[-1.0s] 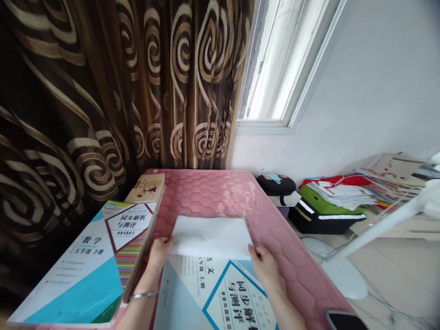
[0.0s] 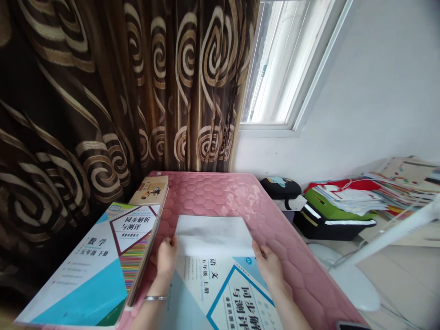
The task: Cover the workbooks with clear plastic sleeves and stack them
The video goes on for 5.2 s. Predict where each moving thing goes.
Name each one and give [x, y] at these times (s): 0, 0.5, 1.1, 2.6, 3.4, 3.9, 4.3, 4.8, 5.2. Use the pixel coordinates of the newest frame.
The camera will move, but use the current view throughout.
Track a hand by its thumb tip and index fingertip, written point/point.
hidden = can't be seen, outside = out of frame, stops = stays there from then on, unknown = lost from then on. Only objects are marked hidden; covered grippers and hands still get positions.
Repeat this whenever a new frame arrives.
blue and white Chinese workbook: [221, 299] [218, 298] [220, 296] [219, 287] [217, 288] [216, 290] [215, 293] [213, 295] [216, 286]
translucent white plastic cover sheet: [213, 236] [211, 235] [211, 234] [209, 224] [208, 224] [207, 225] [209, 233] stops
left hand: [173, 237]/[176, 246] [174, 237]/[174, 246] [173, 238]/[174, 247] [208, 240]/[208, 228] [186, 241]/[187, 229] unknown
right hand: [253, 242]/[254, 254] [250, 240]/[251, 251] [250, 239]/[251, 251] [243, 228]/[245, 225] [231, 233]/[231, 223] [216, 235]/[214, 224] [221, 245]/[225, 233] [227, 246]/[226, 235] [208, 228]/[209, 219]

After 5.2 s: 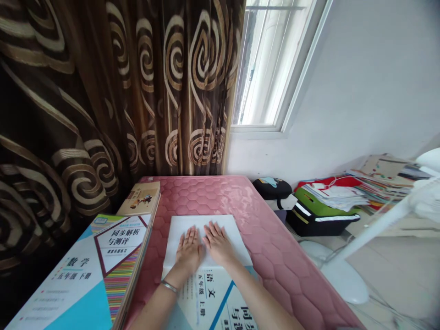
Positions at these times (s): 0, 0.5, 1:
left hand: [199, 244]/[197, 230] [201, 236]/[198, 221] [178, 226]/[173, 218]
right hand: [203, 236]/[204, 225] [190, 224]/[192, 217] [222, 222]/[229, 214]

